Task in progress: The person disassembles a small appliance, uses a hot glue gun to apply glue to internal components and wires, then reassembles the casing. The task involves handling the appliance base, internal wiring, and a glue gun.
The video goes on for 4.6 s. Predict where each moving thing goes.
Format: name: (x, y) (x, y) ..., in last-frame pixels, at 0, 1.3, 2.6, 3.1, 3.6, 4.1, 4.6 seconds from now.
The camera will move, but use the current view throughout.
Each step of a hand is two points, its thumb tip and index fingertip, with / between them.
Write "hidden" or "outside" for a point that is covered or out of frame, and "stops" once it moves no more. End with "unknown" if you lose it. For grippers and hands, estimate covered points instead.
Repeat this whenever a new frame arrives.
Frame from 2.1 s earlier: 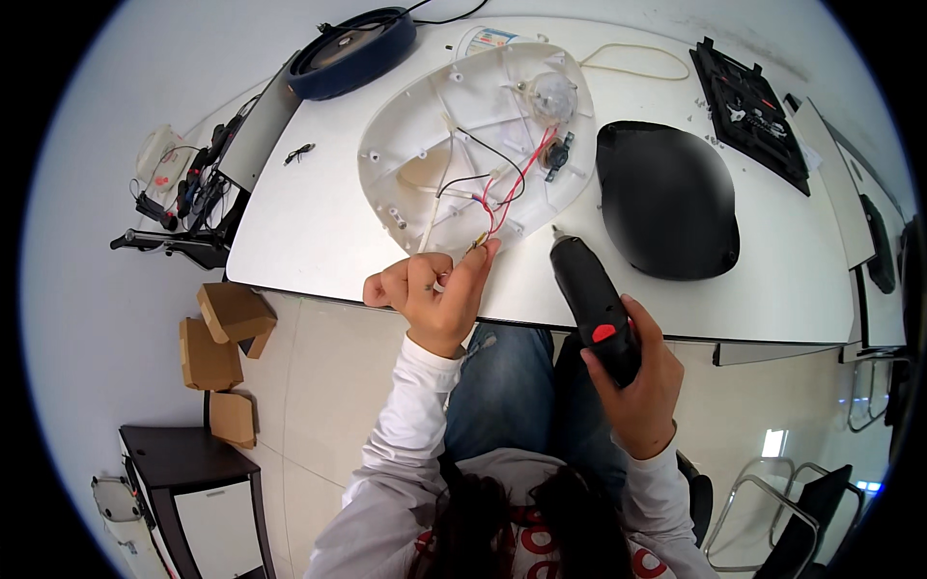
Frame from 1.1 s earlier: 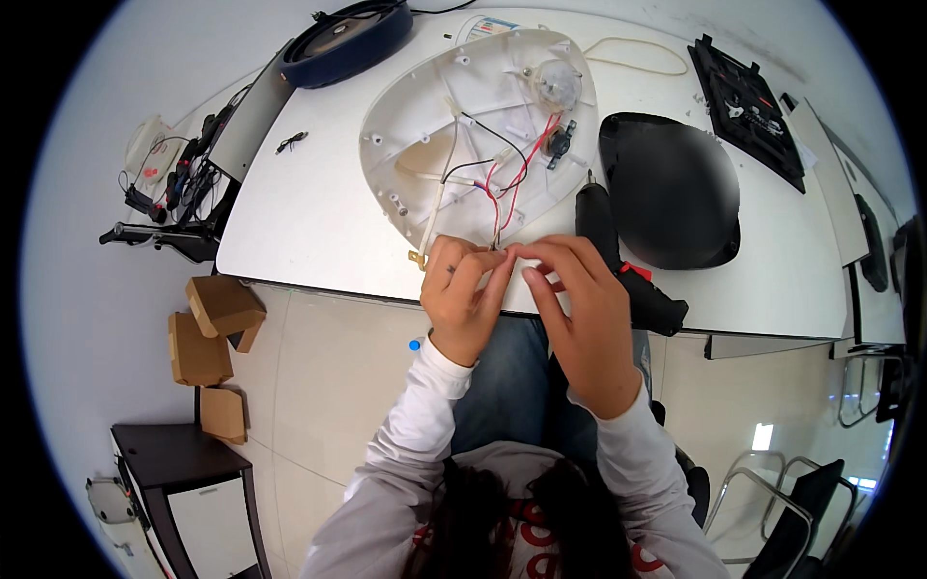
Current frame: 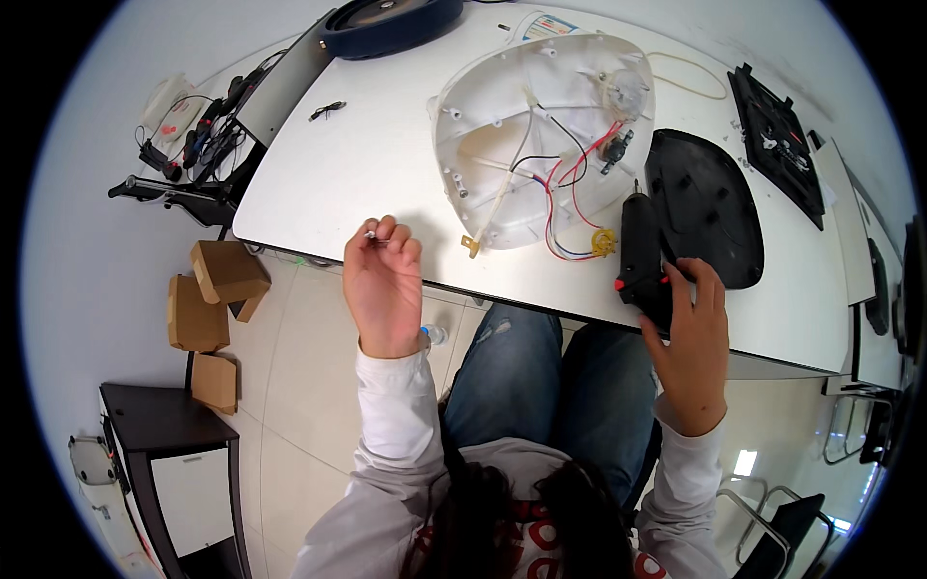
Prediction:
black cordless screwdriver: (642, 263) (560, 277) (544, 285) (539, 286) (539, 284) (537, 274) (603, 300)
left hand: (369, 231)/(372, 229) (474, 215)/(455, 189) (465, 219)/(449, 190) (465, 216)/(449, 187) (466, 215)/(451, 185) (459, 210)/(457, 187) (464, 214)/(461, 199)
right hand: (656, 319)/(676, 264) (548, 349)/(569, 315) (524, 365)/(555, 322) (525, 364)/(563, 317) (527, 361)/(565, 314) (527, 349)/(559, 303) (585, 372)/(617, 327)

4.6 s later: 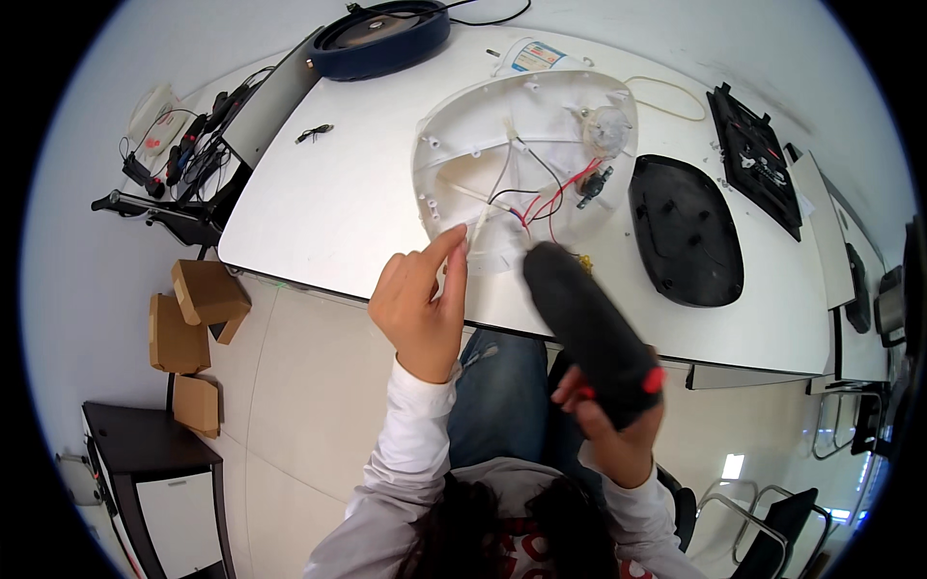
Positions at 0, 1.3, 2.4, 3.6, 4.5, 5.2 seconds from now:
black cordless screwdriver: (594, 330) (766, 314) stops
small yellow circuit board with wires: (585, 263) (585, 263) (549, 246) (530, 219) (485, 213) (478, 214)
left hand: (457, 247)/(455, 232) (532, 310)/(525, 290) (401, 232)/(407, 225) (433, 233)/(429, 224) (452, 237)/(447, 225) (484, 232)/(477, 224)
right hand: (577, 396)/(605, 352) (625, 278)/(628, 249) (552, 232)/(549, 211) (537, 217)/(538, 203) (496, 209)/(502, 198) (490, 211)/(494, 205)

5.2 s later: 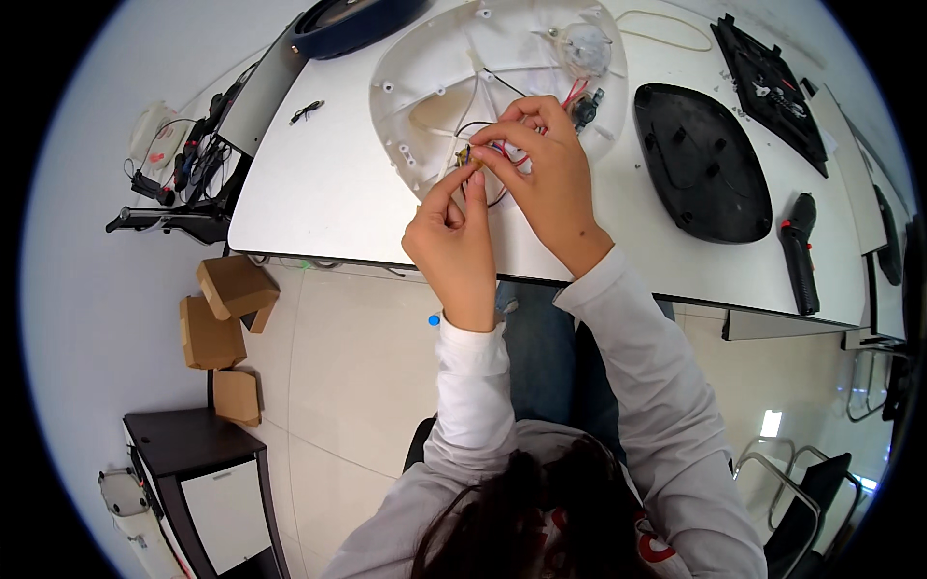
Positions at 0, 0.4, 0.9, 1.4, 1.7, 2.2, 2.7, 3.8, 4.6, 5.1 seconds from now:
small yellow circuit board with wires: (465, 156) (470, 160) (484, 170) (489, 178) (479, 177) (480, 181) (483, 178) (497, 180) (498, 186) (502, 187)
left hand: (479, 177)/(471, 170) (488, 181)/(479, 166) (479, 188)/(473, 172) (479, 198)/(467, 173) (466, 194)/(460, 180) (468, 188)/(473, 183) (471, 188)/(475, 179) (484, 195)/(484, 183) (496, 199)/(487, 194) (497, 204)/(487, 197)
right hand: (483, 154)/(485, 148) (488, 153)/(490, 143) (493, 191)/(489, 179) (495, 187)/(485, 180) (491, 191)/(485, 180) (492, 184)/(492, 179) (491, 188)/(492, 179) (501, 188)/(500, 175) (506, 197)/(504, 183) (506, 198)/(501, 184)

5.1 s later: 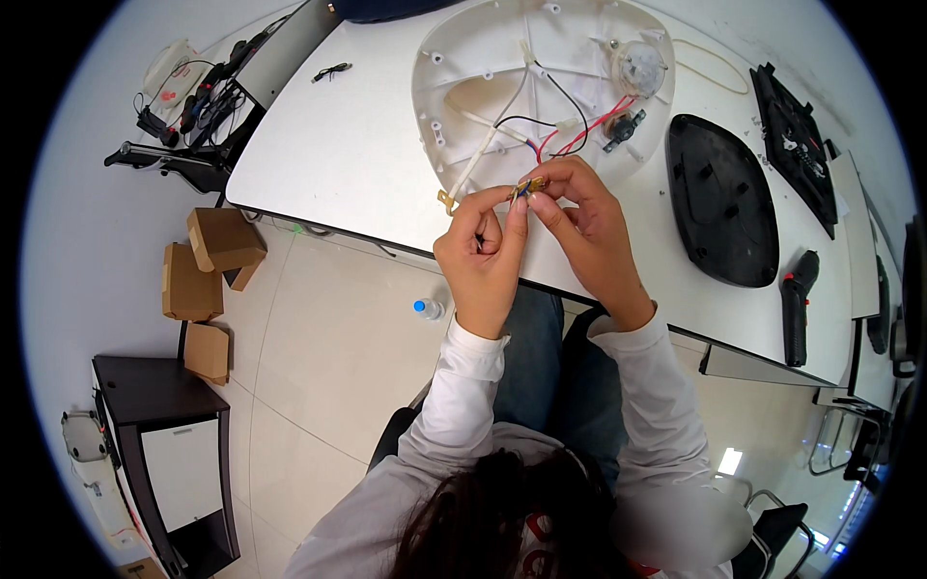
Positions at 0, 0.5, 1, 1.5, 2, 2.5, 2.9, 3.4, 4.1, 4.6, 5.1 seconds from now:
white plastic appliance housing: (540, 97) (540, 97) (540, 97) (540, 97) (540, 97) (540, 97) (540, 97) (540, 97) (540, 97) (541, 97) (562, 110)
left hand: (520, 203)/(511, 194) (516, 205)/(509, 193) (518, 205)/(509, 196) (517, 206)/(509, 199) (518, 207)/(508, 199) (518, 207)/(508, 198) (517, 206)/(509, 193) (517, 204)/(509, 192) (558, 255)/(546, 228) (434, 161)/(453, 151) (503, 201)/(483, 222)
right hand: (532, 199)/(529, 183) (530, 199)/(531, 183) (531, 202)/(531, 188) (532, 202)/(531, 187) (531, 202)/(530, 187) (534, 201)/(541, 189) (535, 198)/(540, 190) (533, 200)/(539, 190) (534, 184)/(535, 175) (522, 173)/(525, 162) (544, 183)/(547, 172)

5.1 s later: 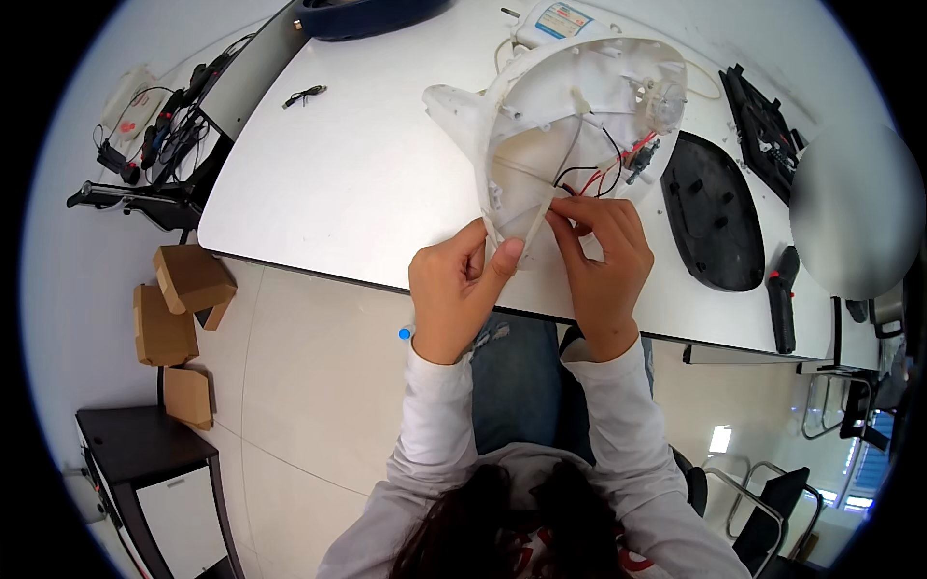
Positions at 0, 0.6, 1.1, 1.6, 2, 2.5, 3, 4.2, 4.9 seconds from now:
black cordless screwdriver: (782, 295) (782, 295) (782, 295) (782, 295) (782, 295) (782, 295) (782, 295) (782, 295) (823, 322)
white plastic appliance housing: (572, 139) (571, 137) (569, 147) (570, 148) (570, 145) (570, 145) (570, 147) (569, 136) (553, 137)
left hand: (518, 237)/(492, 257) (530, 258)/(480, 281) (524, 254)/(476, 278) (521, 259)/(461, 287) (526, 265)/(459, 290) (533, 268)/(493, 283) (536, 269)/(495, 279) (487, 254)/(455, 268) (463, 254)/(437, 262)
right hand: (555, 215)/(561, 204) (554, 218)/(566, 211) (557, 227)/(569, 218) (555, 229)/(564, 218) (557, 234)/(564, 220) (557, 228)/(572, 223) (550, 219)/(571, 225) (729, 279)/(763, 260) (822, 366)/(815, 333)

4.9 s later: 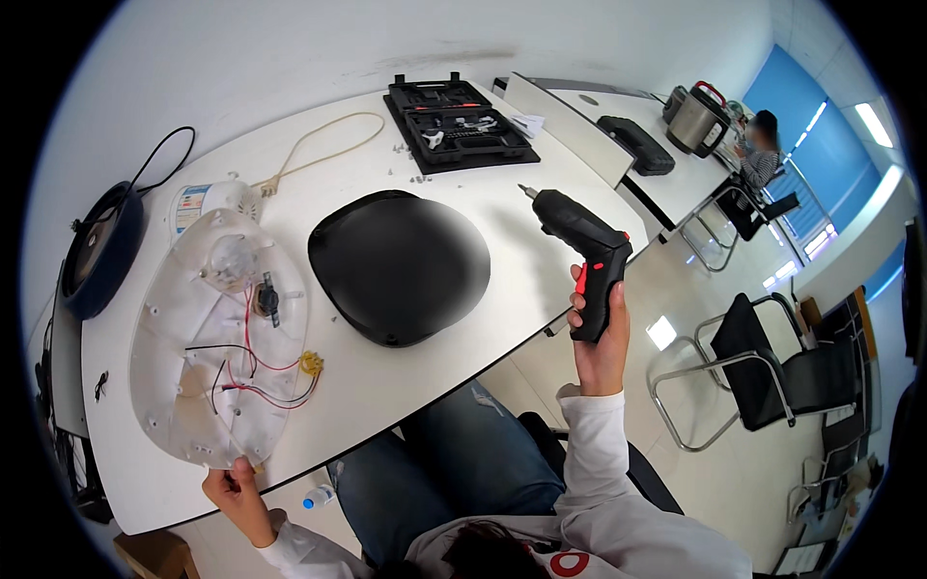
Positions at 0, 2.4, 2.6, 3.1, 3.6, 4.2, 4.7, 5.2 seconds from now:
black cordless screwdriver: (591, 243) (335, 428) (334, 430) (332, 431) (329, 429) (326, 433) (323, 434) (517, 271)
left hand: (240, 455)/(240, 465) (259, 443)/(259, 469) (258, 443)/(259, 469) (259, 443)/(262, 468) (258, 442)/(259, 471) (257, 442)/(259, 471) (255, 443)/(256, 467) (242, 437)/(247, 445)
right hand: (623, 281)/(595, 255) (371, 484)/(361, 460) (369, 487)/(360, 461) (366, 488)/(359, 462) (364, 493)/(353, 452) (362, 498)/(351, 453) (362, 498)/(351, 456) (521, 300)/(534, 274)

